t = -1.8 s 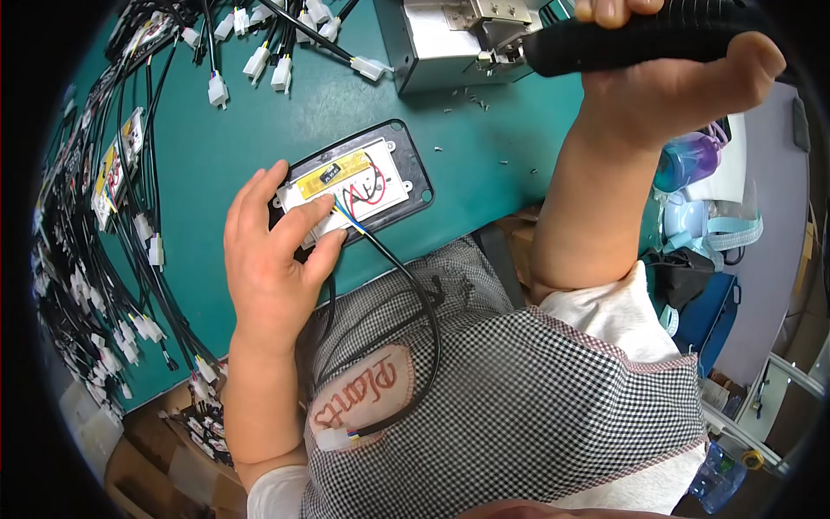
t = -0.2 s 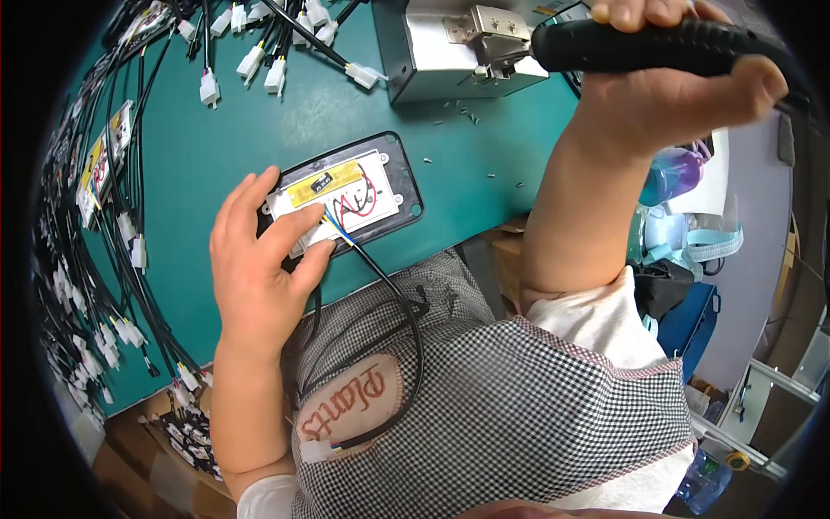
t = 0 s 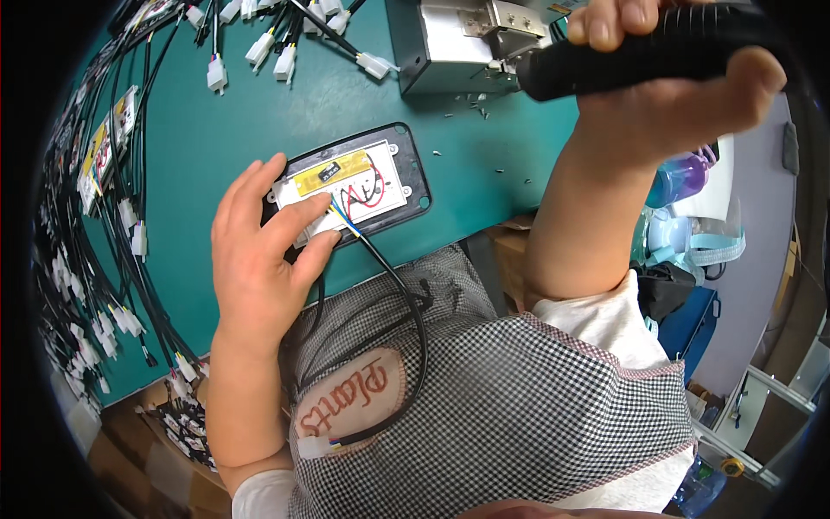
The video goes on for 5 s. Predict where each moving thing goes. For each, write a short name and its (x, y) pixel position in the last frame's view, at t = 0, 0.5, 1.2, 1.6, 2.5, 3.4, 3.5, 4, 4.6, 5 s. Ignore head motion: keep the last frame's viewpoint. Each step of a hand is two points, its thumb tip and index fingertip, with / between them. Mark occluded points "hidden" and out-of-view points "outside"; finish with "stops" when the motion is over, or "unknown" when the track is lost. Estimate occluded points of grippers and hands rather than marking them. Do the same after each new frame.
black electric screwdriver: (648, 54) (585, 181) (546, 223) (486, 237) (281, 328) (622, 111) (613, 92) (533, 42) (412, 64) (429, 57)
black-framed display module with cable: (348, 188) (331, 192) (331, 192) (331, 192) (309, 203) hidden hidden hidden hidden hidden
left hand: (317, 237)/(314, 199) (358, 253)/(359, 214) (330, 286)/(357, 295) (309, 275)/(312, 242) (313, 237)/(295, 193) unknown
right hand: (805, 131)/outside (770, 308)/(740, 129) (763, 328)/(701, 136) (725, 366)/(619, 152) (392, 445)/(213, 242) (764, 218)/(666, 11) (748, 205)/(617, 4) (615, 152)/(430, 52) (421, 136)/(316, 113) (451, 106)/(339, 101)

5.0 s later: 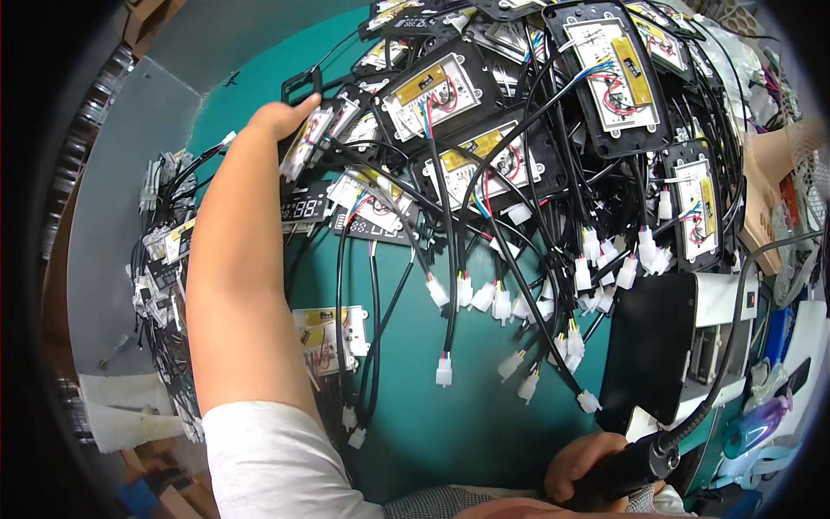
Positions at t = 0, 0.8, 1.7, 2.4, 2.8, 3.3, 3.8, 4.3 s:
black electric screwdriver: (622, 470) (633, 483) (633, 472) (709, 487) (750, 475) (738, 477) (666, 513) (633, 517)
black plastic frame: (302, 86) (266, 171) (498, 444) (498, 444) (498, 444) (498, 444) (511, 438) (514, 426)
white display board with yellow strip and cables: (327, 340) (327, 340) (320, 336) (161, 397) (121, 410) (144, 445) (510, 456) (516, 440)
left hand: (317, 100)/(283, 122) (267, 245)/(268, 208) (320, 358)/(300, 320) (125, 389)/(108, 369) (147, 405)/(139, 381) (163, 457)/(151, 415) (496, 486)/(509, 463) (510, 466)/(522, 450)
right hand: (614, 509)/(575, 474) outside/(588, 471) (692, 481)/(638, 450) unknown

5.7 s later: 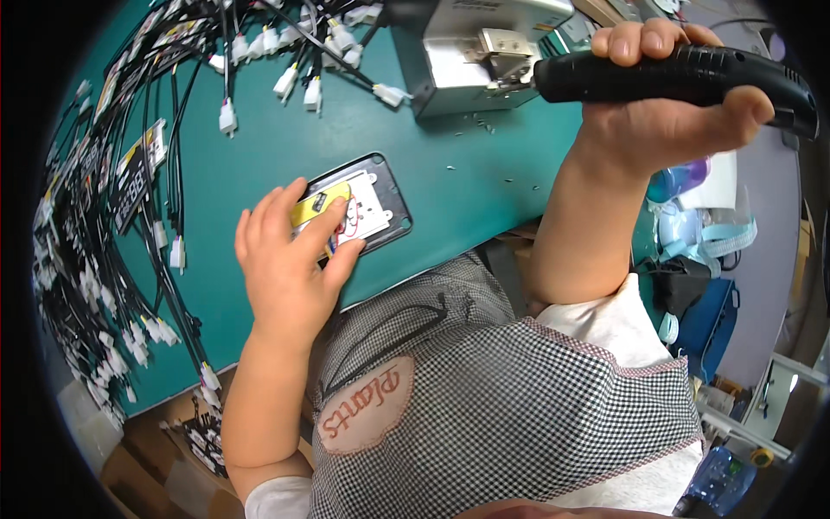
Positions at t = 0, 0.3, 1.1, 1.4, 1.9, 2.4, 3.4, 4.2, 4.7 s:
black electric screwdriver: (674, 78) (649, 52) (506, 167) (507, 172) (660, 84) (622, 67) (291, 263) (451, 140) (513, 63)
black plastic frame: (344, 210) (338, 210) (349, 205) (350, 208) (345, 209) (342, 212) (344, 213) (328, 203) hidden
white display board with yellow strip and cables: (340, 208) (336, 209) (339, 209) (338, 213) (340, 211) (338, 213) (321, 225) (300, 216) hidden
left hand: (344, 248)/(332, 206) (338, 248)/(327, 207) (344, 242)/(334, 205) (347, 245)/(334, 205) (341, 247)/(331, 206) (344, 250)/(331, 206) (328, 255)/(305, 190) (265, 259)/(262, 206) unknown
right hand: (758, 147)/(686, 32) (762, 90)/(670, 11) (640, 274)/(445, 103) (567, 250)/(386, 114) (761, 170)/(687, 42) (766, 110)/(649, 2) (432, 371)/(228, 210) (636, 244)/(409, 82) (707, 165)/(459, 17)

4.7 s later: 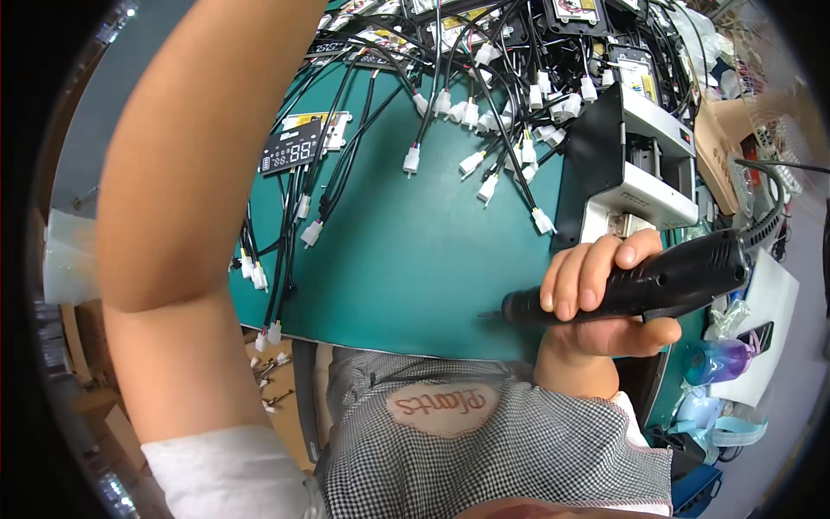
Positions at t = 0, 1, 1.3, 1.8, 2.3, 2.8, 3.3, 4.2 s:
black electric screwdriver: (635, 285) (603, 263) (581, 274) (580, 279) (559, 273) (558, 252) (610, 236) (622, 241)
black plastic frame: hidden outside (345, 2) (335, 2) (327, 3) (320, 2) (445, 235) (459, 276)
left hand: outside outside (314, 12)/(307, 8) (315, 5)/(309, 4) (318, 16)/(303, 20) (279, 7)/outside (452, 312)/(463, 263) (465, 314)/(471, 299)
right hand: (683, 357)/(630, 252) (587, 321)/(547, 249) (559, 332)/(526, 265) (557, 349)/(518, 270) (542, 332)/(504, 272) (530, 315)/(517, 243) (648, 258)/(590, 201) (692, 262)/(633, 196)

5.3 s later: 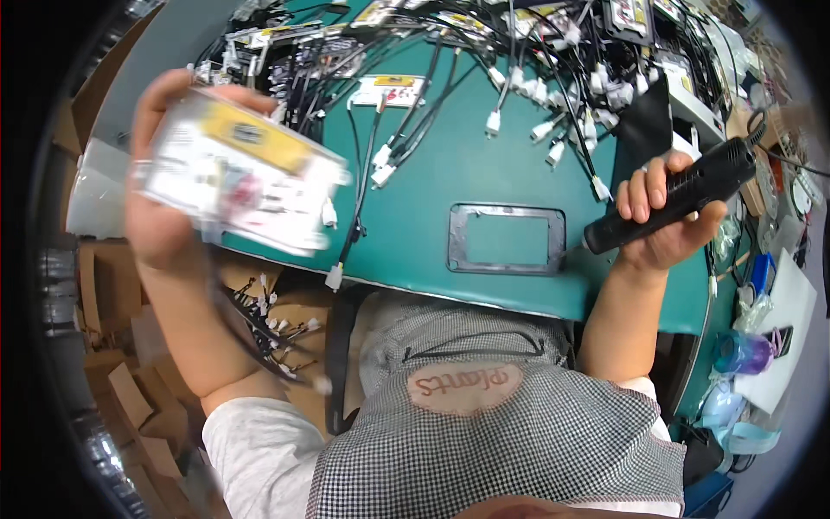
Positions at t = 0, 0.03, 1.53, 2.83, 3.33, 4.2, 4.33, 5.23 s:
black electric screwdriver: (670, 197) (671, 198) (764, 255) (681, 220) (677, 236) (693, 284) (697, 285) (674, 224)
black plastic frame: (507, 239) (507, 239) (534, 242) (537, 243) stops
white display board with yellow strip and cables: (244, 171) (293, 177) (535, 238) stops
left hand: (204, 172)/(205, 72) (254, 197)/(255, 79) (494, 262)/(518, 236) (504, 265)/(525, 237) (507, 261)/(526, 233) (560, 261)/(568, 273) (565, 271)/(570, 276) (519, 251)/(535, 235)
right hand: (732, 220)/(676, 157) (734, 223)/(679, 159) (795, 319)/(785, 217) (727, 283)/(673, 179) (716, 307)/(682, 200) (747, 362)/(741, 259) (751, 349)/(740, 256) (720, 292)/(678, 185)

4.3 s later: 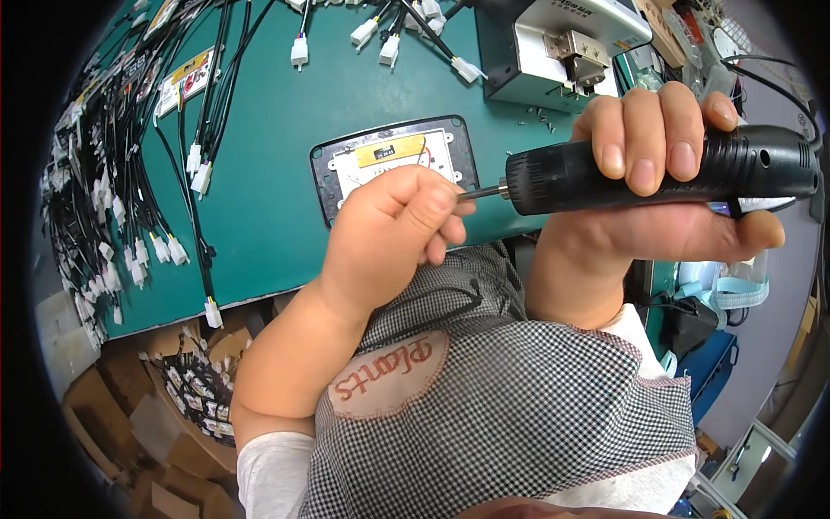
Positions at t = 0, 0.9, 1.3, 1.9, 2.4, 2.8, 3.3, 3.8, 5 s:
black electric screwdriver: (661, 171) (597, 84) (598, 91) (598, 86) (599, 87) (563, 74) (571, 36) (738, 106) (640, 160)
black plastic frame: (393, 167) (411, 165) (412, 165) (412, 166) (413, 166) (412, 167) (409, 167) (438, 168) (435, 169)
white display board with yellow strip and cables: (392, 162) (407, 164) (409, 164) (409, 165) (409, 166) (409, 165) (407, 166) (433, 167) (431, 167)
left hand: (449, 196)/(461, 198) (387, 187)/(401, 159) (386, 186)/(401, 156) unknown
right hand: (757, 256)/(733, 124) (707, 182)/(586, 28) (728, 166)/(606, 29) (701, 167)/(592, 37) (703, 162)/(594, 36) (691, 169)/(546, 8) (558, 141)/(470, 28) (821, 205)/(768, 77) (652, 284)/(567, 104)

